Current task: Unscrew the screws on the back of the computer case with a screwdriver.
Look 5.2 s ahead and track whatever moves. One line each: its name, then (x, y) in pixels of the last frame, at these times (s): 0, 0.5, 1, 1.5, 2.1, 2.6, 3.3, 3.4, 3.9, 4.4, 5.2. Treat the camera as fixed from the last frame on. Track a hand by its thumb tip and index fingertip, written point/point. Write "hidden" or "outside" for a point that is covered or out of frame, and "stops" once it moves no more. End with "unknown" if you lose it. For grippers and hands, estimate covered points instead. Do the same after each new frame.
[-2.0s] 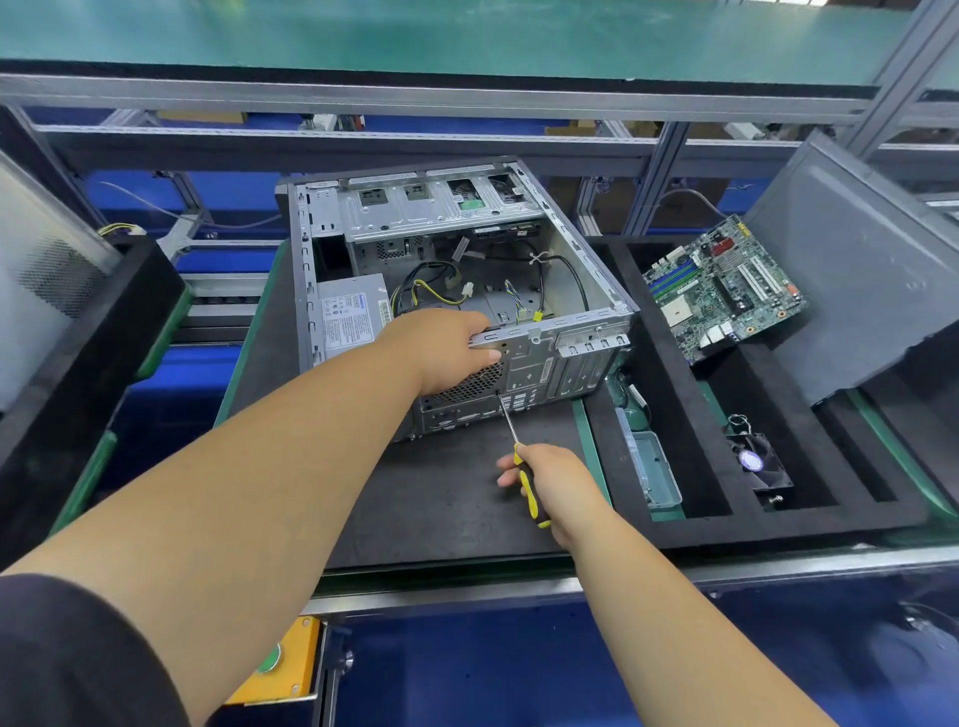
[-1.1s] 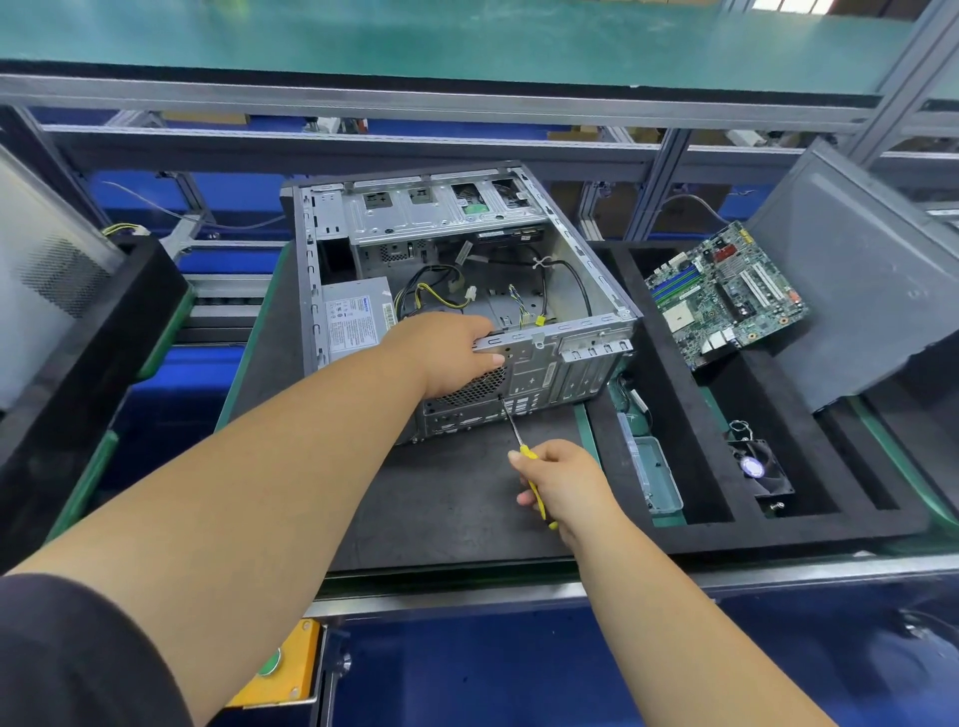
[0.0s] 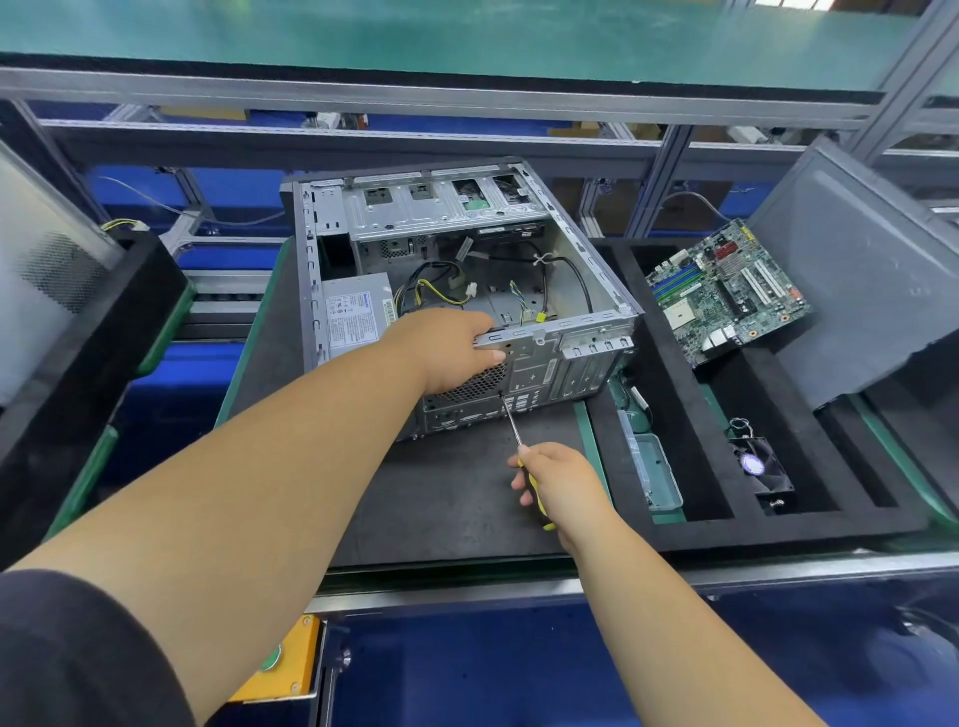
yellow and black screwdriver: (529, 468) (527, 463) (534, 455) (537, 454) (598, 465) (702, 494) (582, 460) (546, 470) (470, 473) (465, 469) (453, 484)
right hand: (525, 449)/(509, 465) (527, 443)/(516, 462) (513, 451)/(530, 457) (519, 456)/(533, 452) (586, 464)/(592, 471) (718, 504)/(719, 494) (586, 461)/(583, 477) (549, 459)/(544, 478) (469, 446)/(464, 468) (468, 442)/(456, 467) (433, 461)/(433, 479)

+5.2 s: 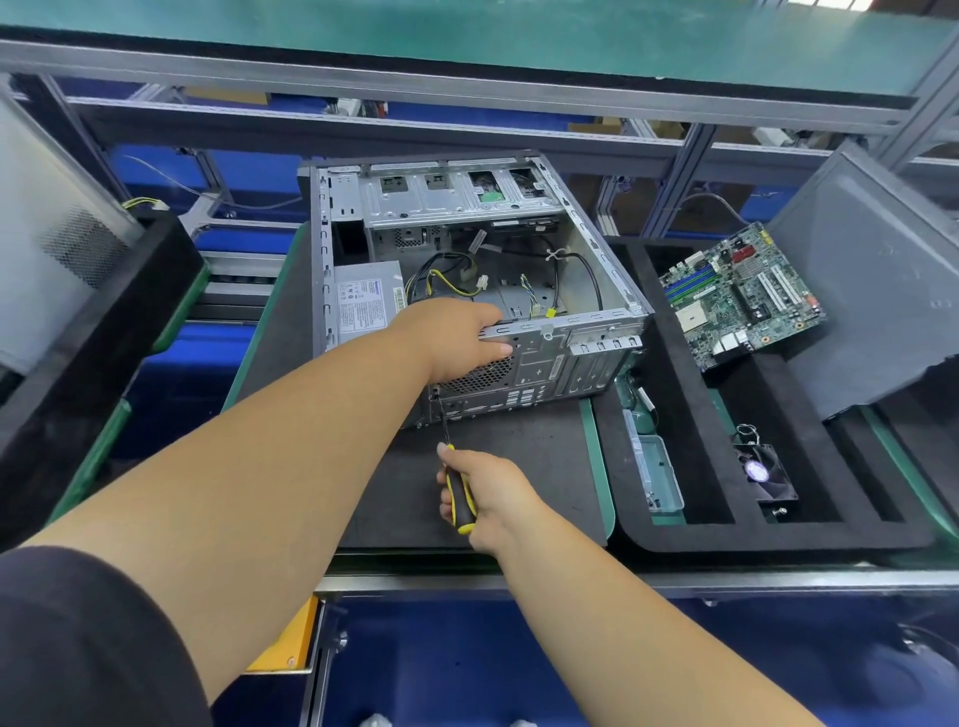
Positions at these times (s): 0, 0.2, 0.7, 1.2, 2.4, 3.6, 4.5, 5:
right hand: (435, 450)/(435, 468) (446, 451)/(415, 476) (451, 454)/(421, 479) (430, 451)/(433, 475) (460, 452)/(435, 476) (448, 454)/(439, 474) (454, 457)/(427, 482) (436, 453)/(438, 473)

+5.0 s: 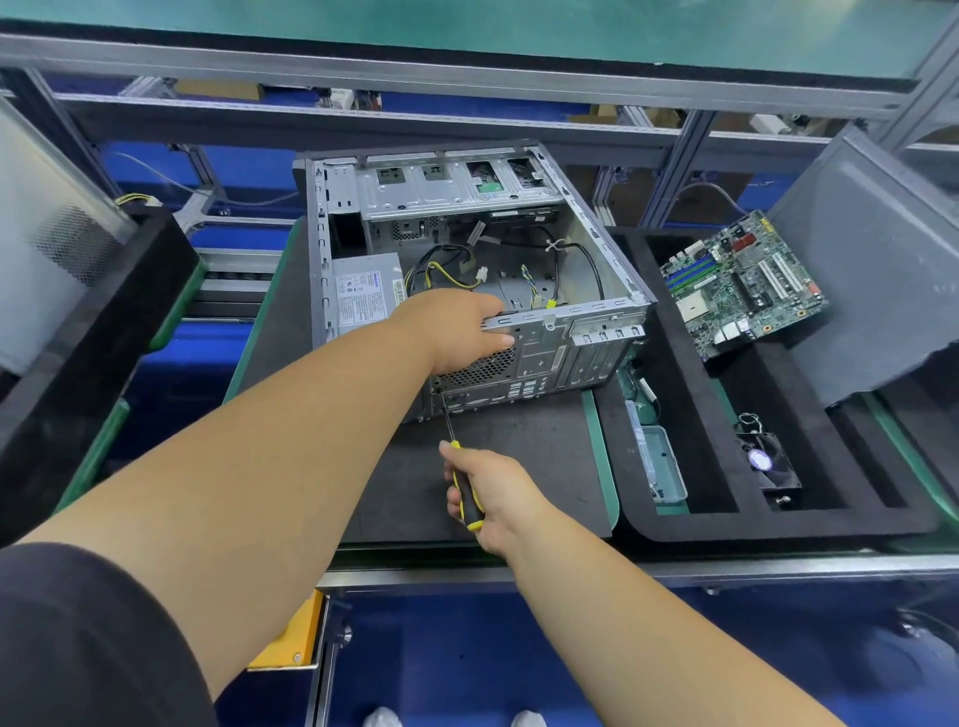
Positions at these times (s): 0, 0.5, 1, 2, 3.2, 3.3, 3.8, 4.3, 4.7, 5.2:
right hand: (439, 446)/(441, 466) (439, 453)/(447, 468) (436, 449)/(452, 465) (453, 449)/(439, 472) (451, 452)/(437, 470) (443, 453)/(444, 468) (454, 446)/(443, 462) (461, 450)/(434, 461) (435, 449)/(436, 452) (447, 453)/(435, 449)

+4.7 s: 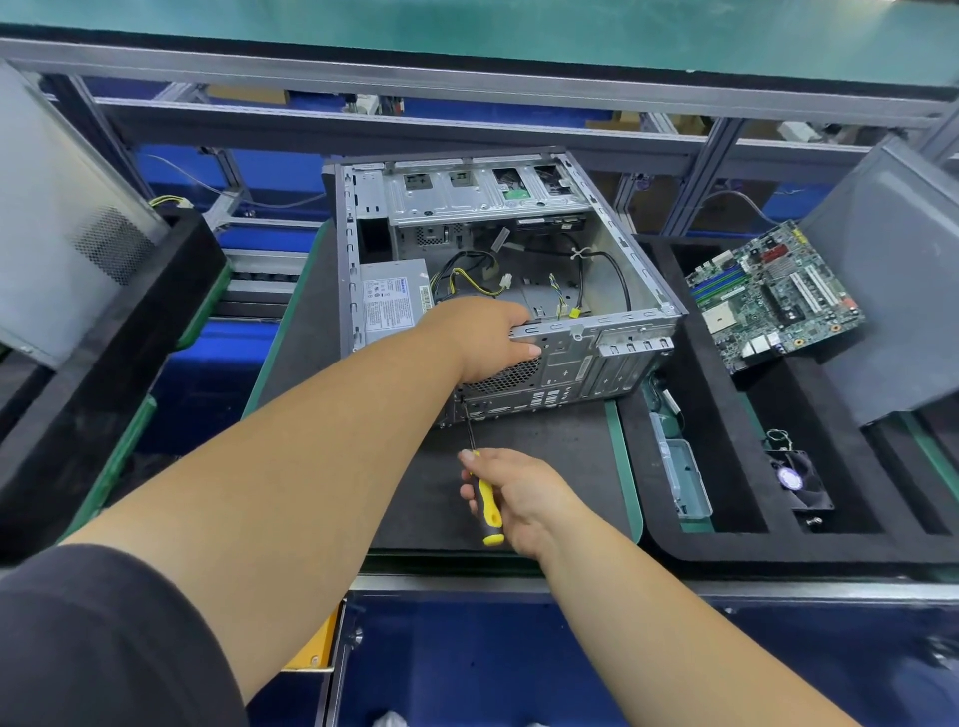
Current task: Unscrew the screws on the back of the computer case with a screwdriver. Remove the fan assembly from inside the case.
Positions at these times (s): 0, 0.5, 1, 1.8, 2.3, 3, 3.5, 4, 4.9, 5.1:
yellow and black screwdriver: (482, 477) (484, 478) (488, 477) (476, 457) (475, 454) (701, 490) (748, 434) (592, 283) (626, 199) (645, 170)
black case fan with cable: hidden hidden hidden hidden hidden hidden hidden hidden (558, 290) (550, 256)
left hand: (537, 342)/(522, 328) (536, 341)/(521, 328) (537, 341)/(525, 326) (535, 343)/(516, 334) (536, 343)/(516, 336) (536, 343)/(523, 326) (544, 347)/(520, 320) (553, 348)/(523, 341) (536, 302)/(530, 264) (567, 251)/(551, 239)
right hand: (457, 457)/(458, 460) (469, 461)/(457, 457) (469, 472)/(462, 463) (458, 407)/(453, 410) (457, 410)/(460, 414) (682, 441)/(679, 448) (716, 381)/(713, 389) (572, 296)/(574, 305) (584, 208)/(587, 218) (593, 172)/(600, 189)

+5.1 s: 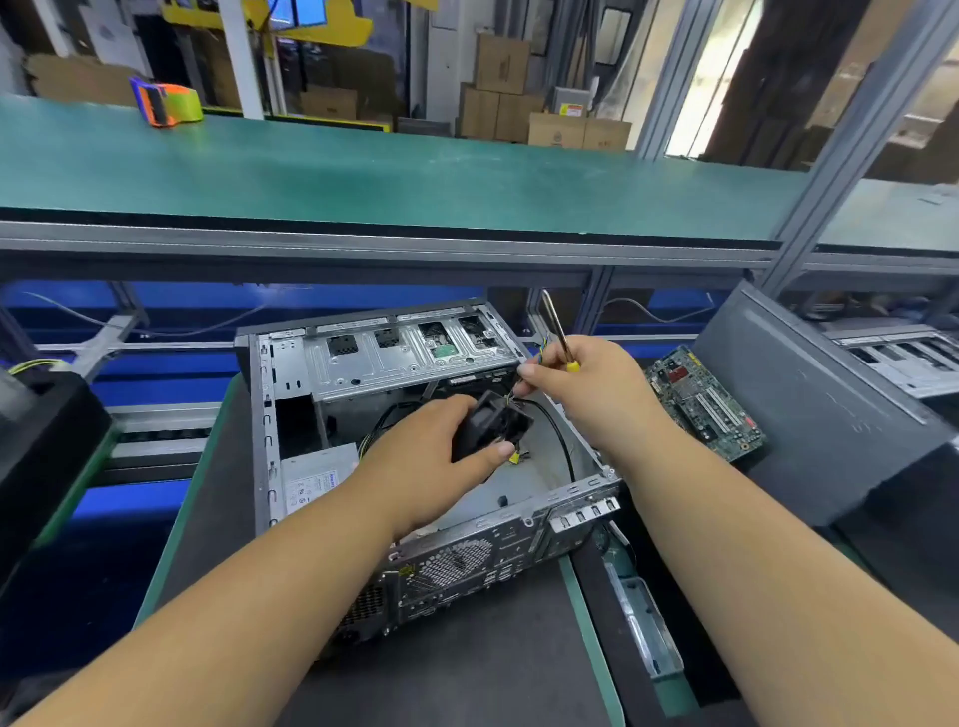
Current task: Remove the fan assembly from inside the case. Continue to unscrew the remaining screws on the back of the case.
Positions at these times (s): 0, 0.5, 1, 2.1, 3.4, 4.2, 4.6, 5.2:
yellow and black screwdriver: (572, 364) (735, 337) (800, 451) (693, 429) (418, 611) (458, 682) (431, 661) (416, 700)
black case fan with cable: (489, 427) (614, 418) (719, 482) (705, 536) stops
left hand: (511, 447)/(490, 424) (626, 414)/(612, 389) (753, 462)/(752, 430) (679, 467)/(675, 472) (354, 670)/(348, 539) (362, 675)/(352, 543) (348, 661)/(358, 535) (379, 613)/(399, 514)
right hand: (525, 365)/(533, 381) (704, 338)/(704, 365) (771, 475)/(804, 465) (692, 444)/(684, 428) (413, 636)/(422, 622) (474, 684)/(450, 713) (447, 670)/(425, 688) (410, 687)/outside

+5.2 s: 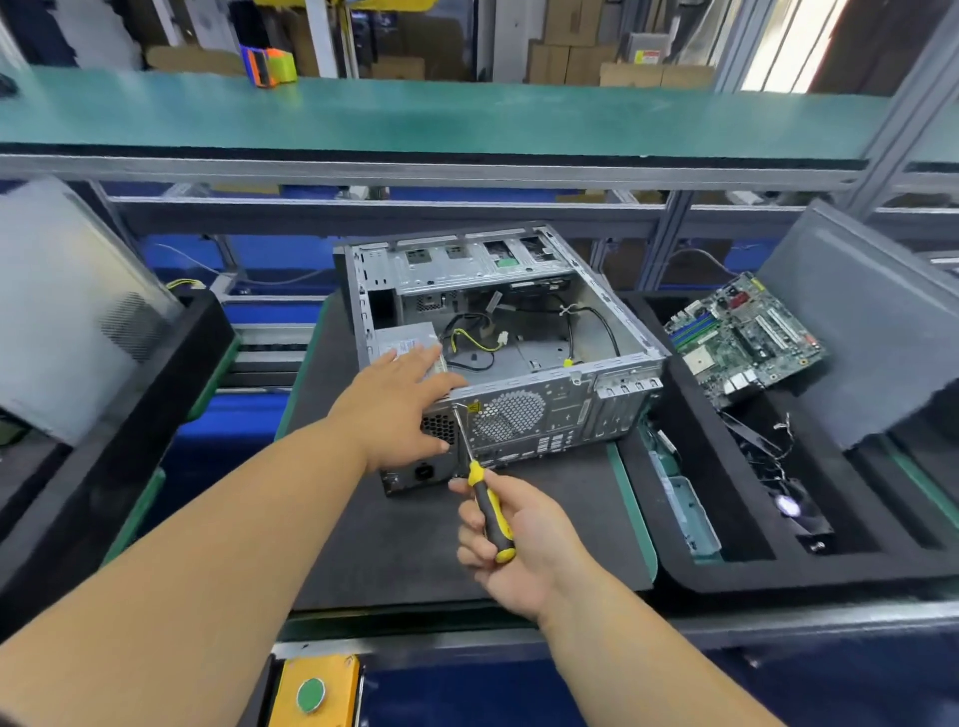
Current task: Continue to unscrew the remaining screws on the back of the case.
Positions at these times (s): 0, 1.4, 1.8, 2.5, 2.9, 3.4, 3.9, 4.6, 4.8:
left hand: (451, 440)/(467, 369) (436, 441)/(465, 375) (435, 443)/(463, 377) (440, 405)/(465, 375) stops
right hand: (475, 477)/(444, 493) (469, 457)/(457, 492) (466, 458)/(457, 497) (483, 476)/(457, 481) (493, 464)/(464, 484) (458, 467)/(448, 493) (469, 476)/(443, 499) (478, 482)/(452, 495) (473, 478)/(462, 489)

